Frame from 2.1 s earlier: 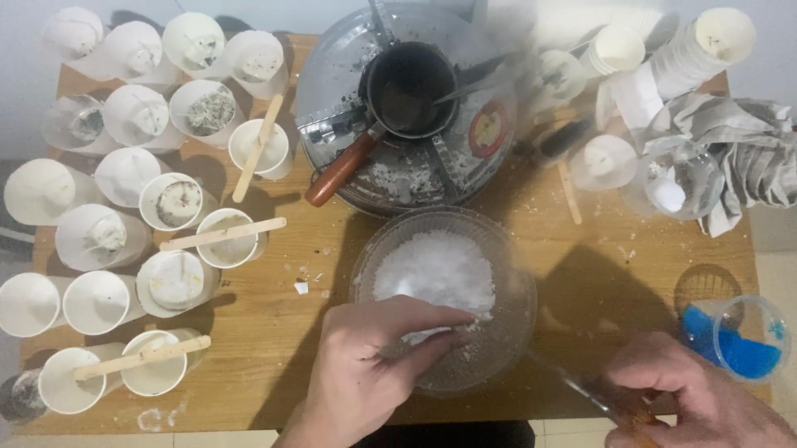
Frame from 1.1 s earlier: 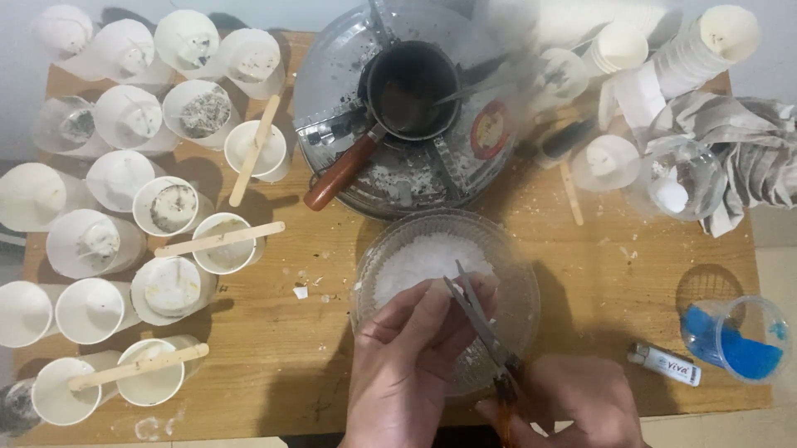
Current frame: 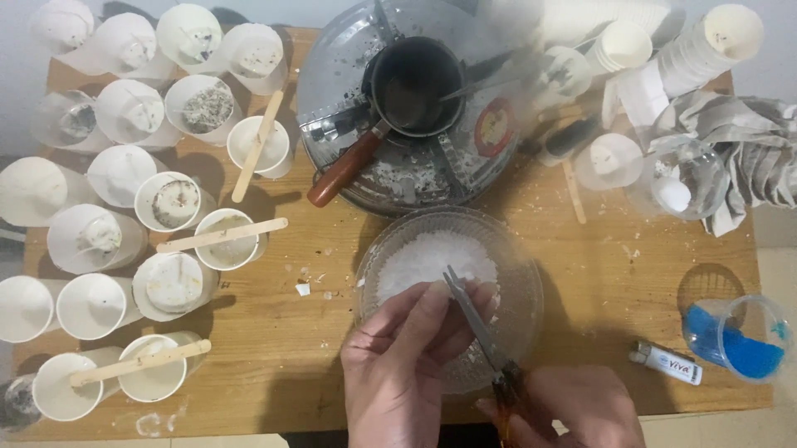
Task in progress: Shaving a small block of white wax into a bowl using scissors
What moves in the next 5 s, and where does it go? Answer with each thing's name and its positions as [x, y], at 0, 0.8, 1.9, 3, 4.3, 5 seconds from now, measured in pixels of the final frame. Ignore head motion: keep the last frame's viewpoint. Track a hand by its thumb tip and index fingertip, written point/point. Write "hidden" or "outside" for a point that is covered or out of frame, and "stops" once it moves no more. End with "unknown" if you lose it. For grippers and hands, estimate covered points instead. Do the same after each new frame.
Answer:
left hand: [440, 294]/[445, 287] [438, 303]/[437, 294] [439, 300]/[463, 285] [428, 292]/[463, 286] [418, 273]/[459, 257] [422, 274]/[461, 264]
right hand: [489, 410]/[530, 427] [486, 418]/[535, 437] [500, 416]/[546, 435] [505, 395]/[536, 414] unknown

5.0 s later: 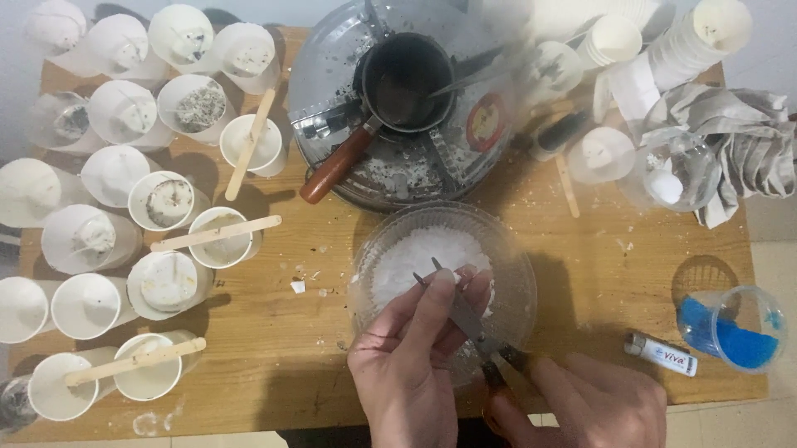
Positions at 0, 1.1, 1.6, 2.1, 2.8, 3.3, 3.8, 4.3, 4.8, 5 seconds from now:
left hand: [414, 268]/[453, 258] [411, 257]/[455, 257] [413, 278]/[459, 272] [409, 262]/[460, 255] [418, 267]/[464, 257] [417, 257]/[463, 248] [417, 264]/[460, 252] [421, 247]/[466, 233] [426, 257]/[469, 240] [427, 253]/[469, 236]

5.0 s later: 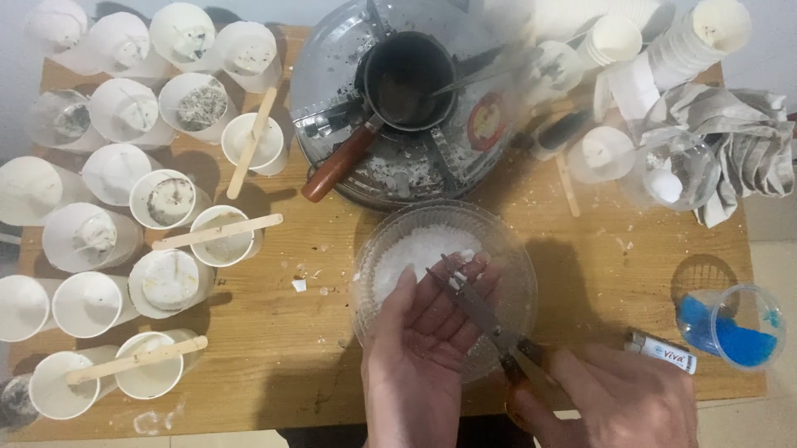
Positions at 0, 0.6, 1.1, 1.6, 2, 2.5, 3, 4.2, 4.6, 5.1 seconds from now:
scissors with amber handles: [506, 341] [506, 340] [523, 342] [543, 354] [544, 349] [538, 346] [530, 347] [528, 343] stops
small white wax piece: [457, 279] [462, 261] [447, 277] [460, 294] [463, 293] [459, 287] [458, 289] [459, 282] stops
left hand: [428, 251]/[469, 234] [431, 274]/[469, 256] [418, 271]/[457, 257] [412, 270]/[452, 255] [419, 273]/[450, 248] [419, 263]/[445, 228] [438, 281]/[455, 238] [423, 271]/[465, 254] stops
right hand: [527, 366]/[550, 377] [523, 364]/[543, 376] [523, 370]/[560, 392] [576, 374]/[628, 403] [575, 364]/[623, 391] [568, 359]/[604, 383] [555, 363]/[581, 386] [560, 356]/[595, 394] [569, 343]/[609, 397] [559, 355]/[593, 393]

